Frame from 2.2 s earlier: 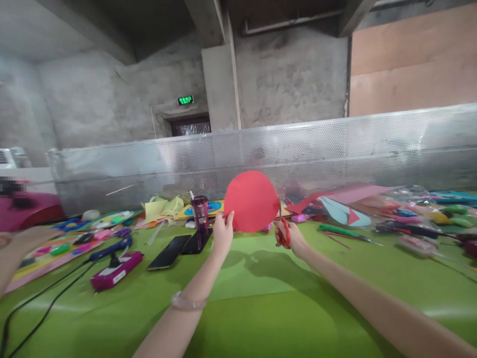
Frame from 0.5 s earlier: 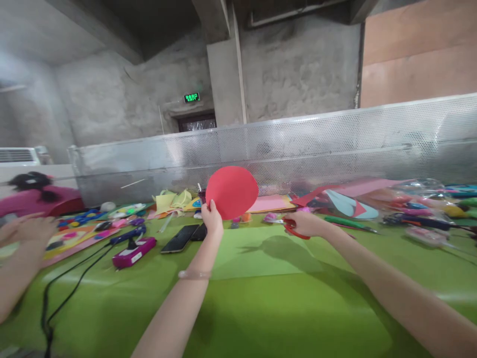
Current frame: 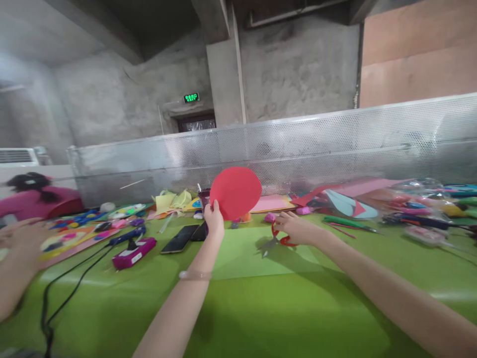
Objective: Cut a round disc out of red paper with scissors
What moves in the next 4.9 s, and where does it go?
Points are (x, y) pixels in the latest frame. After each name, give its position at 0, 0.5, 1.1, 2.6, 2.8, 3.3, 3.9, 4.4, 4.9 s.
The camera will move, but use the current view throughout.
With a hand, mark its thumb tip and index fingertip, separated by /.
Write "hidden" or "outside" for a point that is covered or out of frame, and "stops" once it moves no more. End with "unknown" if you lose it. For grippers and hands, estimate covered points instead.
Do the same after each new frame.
red paper disc: (236, 193) (241, 196) (245, 199) (248, 202) stops
red-handled scissors: (276, 239) (288, 232) (302, 226) (303, 225) (302, 225) (302, 221) (300, 225) (302, 223) (304, 225)
left hand: (215, 199)/(218, 205) (220, 200)/(222, 204) (224, 200)/(224, 207) (227, 202)/(226, 209) stops

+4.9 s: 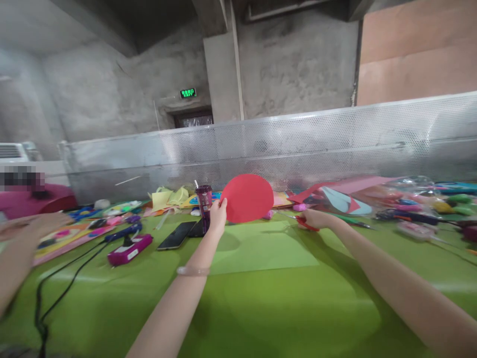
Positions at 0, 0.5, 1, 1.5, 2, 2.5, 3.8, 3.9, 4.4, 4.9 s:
red-handled scissors: (301, 221) (299, 220) (300, 221) (298, 221) (295, 218) (280, 223) (294, 204) stops
left hand: (227, 197)/(225, 206) (227, 198)/(226, 205) (227, 198)/(226, 205) (227, 199)/(226, 206) (227, 198)/(227, 203) (224, 197)/(224, 202) (235, 198)/(235, 196) stops
right hand: (300, 227)/(306, 228) (301, 225)/(303, 228) (301, 229)/(301, 229) (301, 228)/(304, 227) (294, 226)/(297, 227) (271, 227)/(279, 227) (286, 206)/(292, 210) (286, 207)/(290, 212) stops

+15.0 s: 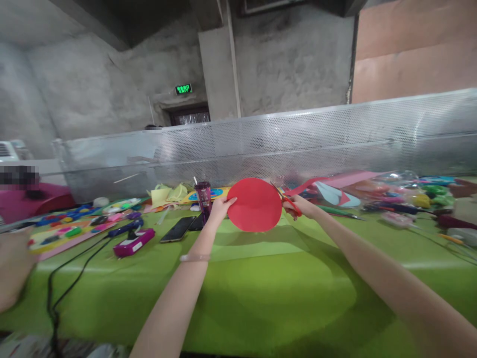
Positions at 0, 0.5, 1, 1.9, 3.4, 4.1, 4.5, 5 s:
red paper disc: (254, 205) (255, 206) (255, 206) (255, 206) (252, 225) (251, 215) stops
left hand: (237, 198)/(237, 197) (238, 198)/(237, 197) (238, 198)/(238, 198) (239, 198)/(239, 198) (244, 205)/(244, 202) (238, 198)/(239, 197) stops
right hand: (281, 206)/(288, 212) (283, 208)/(289, 213) (283, 208)/(289, 211) (281, 206)/(289, 212) (277, 197)/(278, 203) (283, 204)/(289, 209) (283, 211)/(289, 214) (283, 212)/(288, 215)

